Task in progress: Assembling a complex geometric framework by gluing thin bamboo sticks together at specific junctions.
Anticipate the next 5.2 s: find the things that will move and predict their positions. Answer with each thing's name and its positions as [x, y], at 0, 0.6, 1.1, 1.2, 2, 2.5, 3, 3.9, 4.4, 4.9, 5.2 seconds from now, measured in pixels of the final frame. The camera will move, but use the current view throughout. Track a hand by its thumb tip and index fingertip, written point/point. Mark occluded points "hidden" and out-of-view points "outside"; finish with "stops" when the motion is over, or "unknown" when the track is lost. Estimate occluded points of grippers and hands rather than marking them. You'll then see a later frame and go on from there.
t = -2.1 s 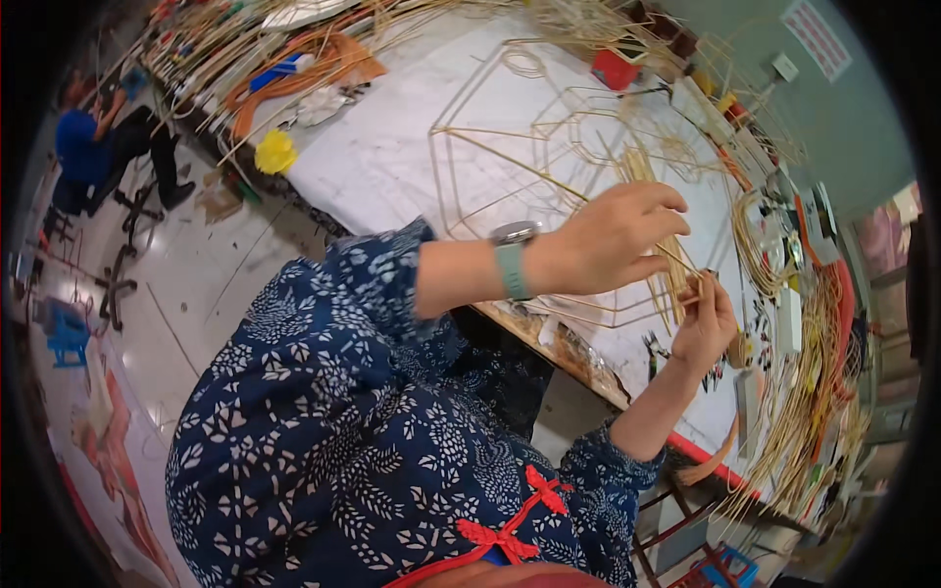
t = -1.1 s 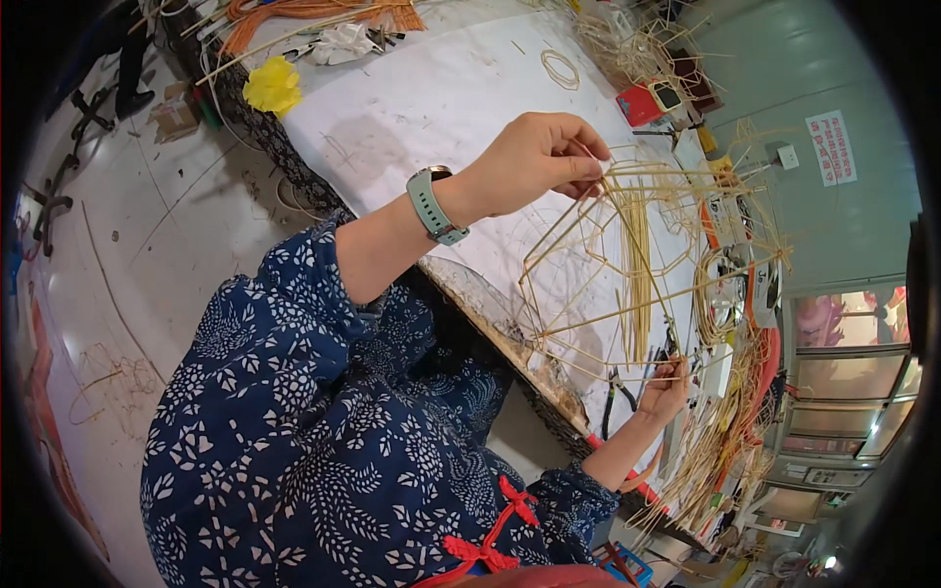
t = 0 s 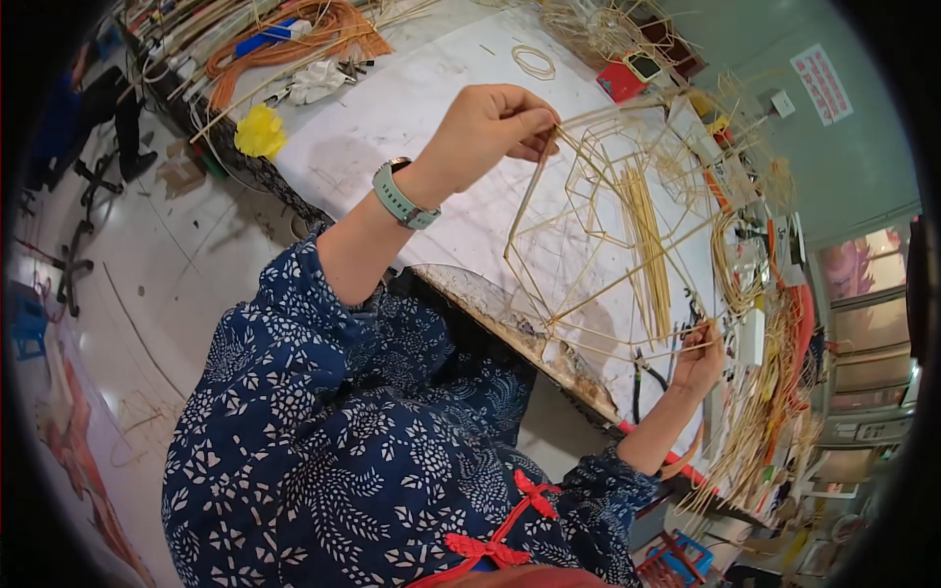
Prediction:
octagonal bamboo framework: [620, 220] [612, 204] [608, 202] [604, 193] [596, 199] [592, 200] [582, 193] [565, 183] [590, 212] [575, 207] [575, 207]
left hand: [550, 116]/[557, 126] [550, 108]/[550, 113] [527, 109]/[529, 113] [518, 106]/[523, 111] [468, 129]/[475, 129] [456, 127]/[466, 118] [420, 145]/[443, 128] [450, 215]/[456, 182] [469, 183]/[478, 142] [424, 184]/[412, 129] [414, 258]/[397, 192]
right hand: [715, 330]/[709, 319] [715, 325]/[712, 313] [713, 323]/[711, 310] [716, 320]/[713, 308] [696, 318]/[692, 308] [691, 318]/[689, 302] [674, 326]/[670, 301] [685, 430]/[694, 397] outside/[668, 585] [665, 411]/[670, 405] [679, 464]/[679, 465]

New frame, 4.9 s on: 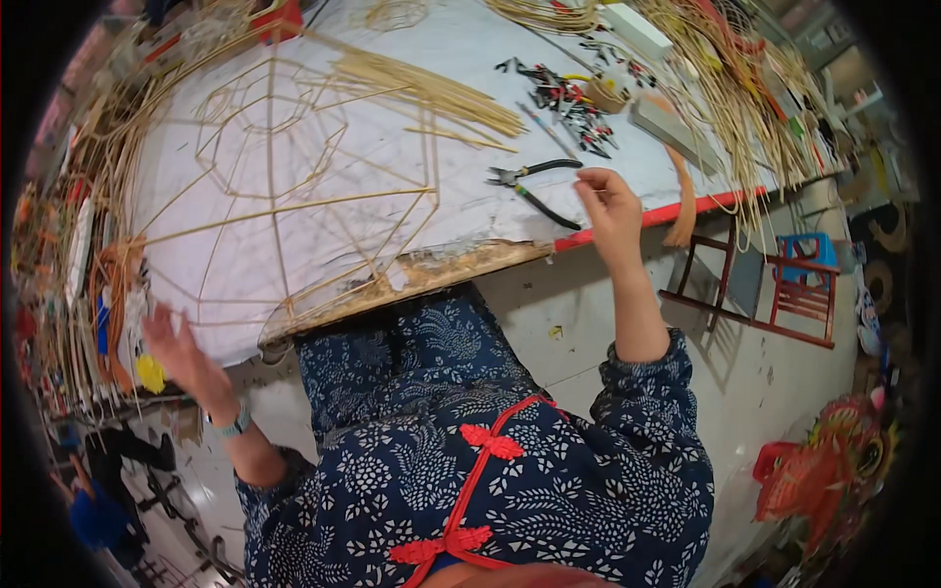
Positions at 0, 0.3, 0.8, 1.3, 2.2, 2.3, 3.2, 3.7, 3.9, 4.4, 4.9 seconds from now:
thin binding thread: hidden hidden hidden [696, 247] [430, 318] [419, 313] [412, 335] [401, 328] [406, 326] [438, 302] [470, 303]
left hand: [181, 324]/[150, 309] [194, 384]/[148, 377] [268, 347]/[224, 323] [386, 311]/[388, 282] [397, 260]/[405, 291] [376, 246]/[388, 274] [354, 262]/[364, 281] [337, 258]/[348, 277] [331, 261]/[343, 279] [378, 281]/[389, 281] [454, 313]/[456, 310]
right hand: [584, 190]/[583, 178] [692, 204]/[694, 204] [688, 216]/[685, 215] [701, 260]/[700, 262] [440, 326]/[440, 328] [432, 316]/[432, 322] [434, 346]/[430, 353] [437, 347]/[431, 353] [444, 342]/[442, 350] [499, 318]/[494, 316] [498, 311]/[492, 286]

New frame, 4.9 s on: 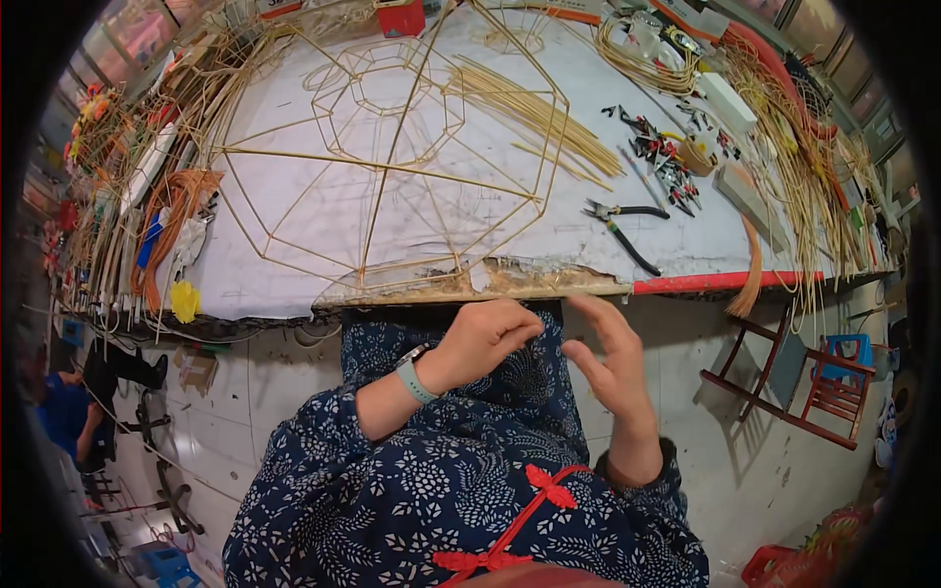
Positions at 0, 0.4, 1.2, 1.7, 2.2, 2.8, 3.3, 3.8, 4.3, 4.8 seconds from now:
octagonal bamboo framework: [387, 144] [387, 144] [352, 161] [345, 164] [338, 157] [339, 155] [338, 152] [327, 155] [318, 154] [309, 154]
thin binding thread: [547, 319] [528, 279] [501, 169] [492, 170] [484, 165] [489, 156] [495, 154] [484, 147] [475, 128] [474, 136]
left hand: [530, 324]/[532, 323] [511, 274]/[512, 271] [469, 166]/[480, 154] [459, 167]/[473, 155] [449, 157]/[468, 146] [455, 148]/[473, 142] [460, 150]/[482, 142] [454, 141]/[471, 130] [430, 120]/[432, 111] [425, 147]/[435, 139]
right hand: [572, 333]/[573, 308] [536, 285]/[530, 278] [514, 170]/[507, 166] [505, 165]/[498, 166] [495, 169]/[495, 162] [499, 160]/[498, 151] [507, 161]/[504, 140] [496, 155]/[496, 131] [498, 128]/[498, 100] [499, 138]/[493, 139]

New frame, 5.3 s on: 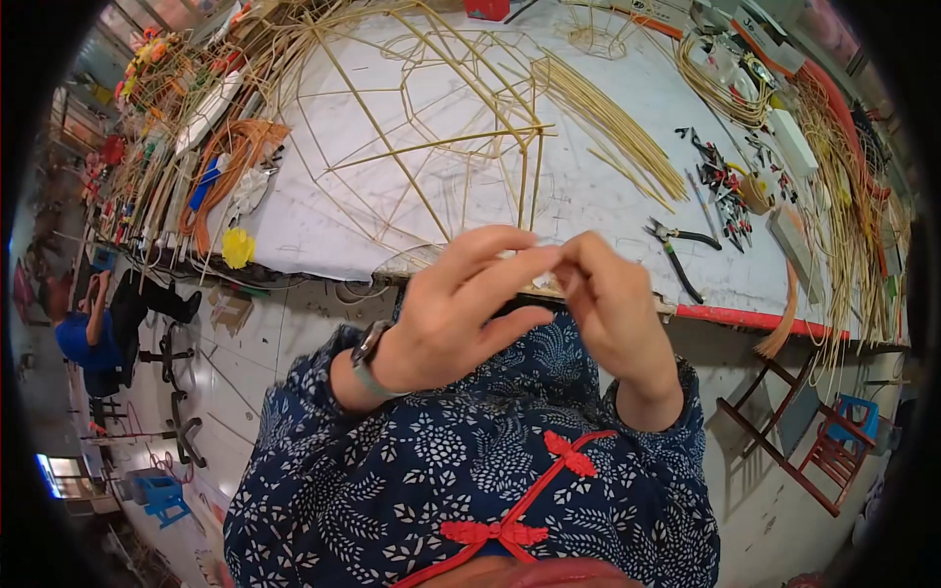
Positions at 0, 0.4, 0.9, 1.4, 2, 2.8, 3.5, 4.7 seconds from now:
octagonal bamboo framework: [419, 125] [419, 125] [419, 125] [419, 125] [405, 130] [395, 125] [404, 114] [415, 124]
thin binding thread: [559, 253] [549, 265] [535, 233] [521, 147] [541, 156] [519, 108] stops
left hand: [526, 289]/[525, 257] [525, 271]/[523, 260] [497, 226]/[494, 217] [482, 125]/[479, 116] [495, 122]/[506, 123] [510, 108]/[524, 108] [499, 138]/[513, 127] [484, 109]/[497, 84]
right hand: [570, 263]/[567, 258] [563, 279]/[566, 258] [564, 250]/[563, 238] [546, 161]/[543, 159] [577, 183]/[575, 171] [541, 102]/[531, 90] [564, 102]/[519, 91] [550, 116]/[546, 102]

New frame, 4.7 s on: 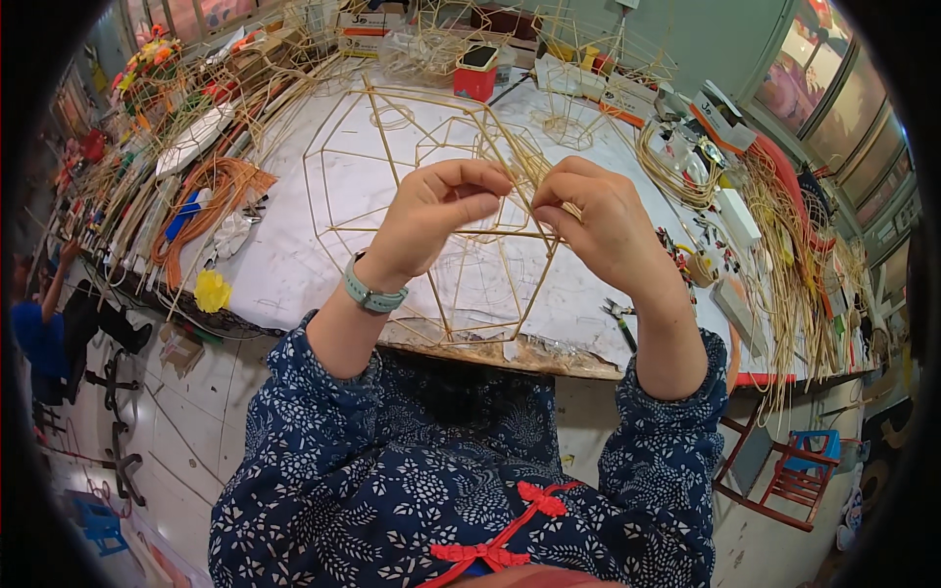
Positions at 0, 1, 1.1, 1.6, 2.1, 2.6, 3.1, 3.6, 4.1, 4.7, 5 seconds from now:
octagonal bamboo framework: [434, 206] [433, 228] [432, 227] [432, 229] [431, 230] [432, 232] [428, 237] [432, 244] [426, 237] stops
thin binding thread: [523, 201] [565, 200] [565, 199] [566, 195] [565, 198] [566, 202] [569, 209] [570, 214] [559, 216] stops
left hand: [496, 202]/[508, 181] [555, 197]/[565, 191] [555, 198]/[565, 192] [553, 194]/[564, 189] [551, 197]/[563, 190] [553, 202]/[567, 196] [554, 212]/[566, 203] [564, 223]/[571, 222] [549, 209]/[560, 198] [548, 223]/[557, 196] [554, 225]/[558, 194]
right hand: [548, 213]/[546, 201] [579, 201]/[577, 194] [578, 199]/[575, 193] [584, 194]/[583, 188] [581, 200]/[582, 191] [581, 208]/[579, 199] [588, 213]/[589, 208] [578, 199]/[571, 193] [567, 231]/[567, 240] [583, 243]/[586, 241] [567, 222]/[558, 213]

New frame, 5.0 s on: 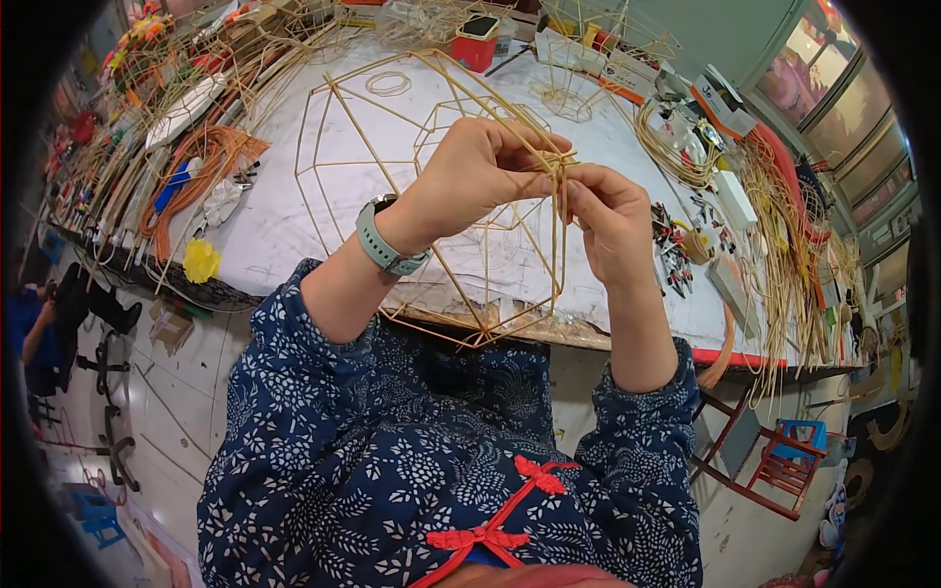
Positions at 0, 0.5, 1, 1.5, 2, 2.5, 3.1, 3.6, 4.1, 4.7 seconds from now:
octagonal bamboo framework: [434, 191] [435, 193] [437, 196] [439, 196] [433, 195] [437, 195] [443, 194] [432, 196] [446, 190] [467, 194]
thin binding thread: [562, 173] [559, 170] [580, 161] [574, 163] [565, 153] [558, 152] [555, 170] [543, 175] [530, 181] [548, 187]
left hand: [563, 184]/[566, 156] [558, 185]/[567, 154] [561, 178]/[568, 185] [566, 174]/[566, 183] [559, 171]/[560, 167] [559, 162]/[567, 166] [543, 155]/[539, 160] [529, 171]/[524, 172] [519, 216]/[519, 202] [539, 211]/[537, 197]
right hand: [573, 186]/[564, 175] [564, 177]/[558, 168] [600, 135]/[595, 123] [583, 152]/[581, 142] [568, 134]/[569, 122] [564, 126]/[565, 121] [569, 188]/[566, 143] [551, 194]/[559, 150] [546, 197]/[537, 186] [566, 200]/[555, 204]

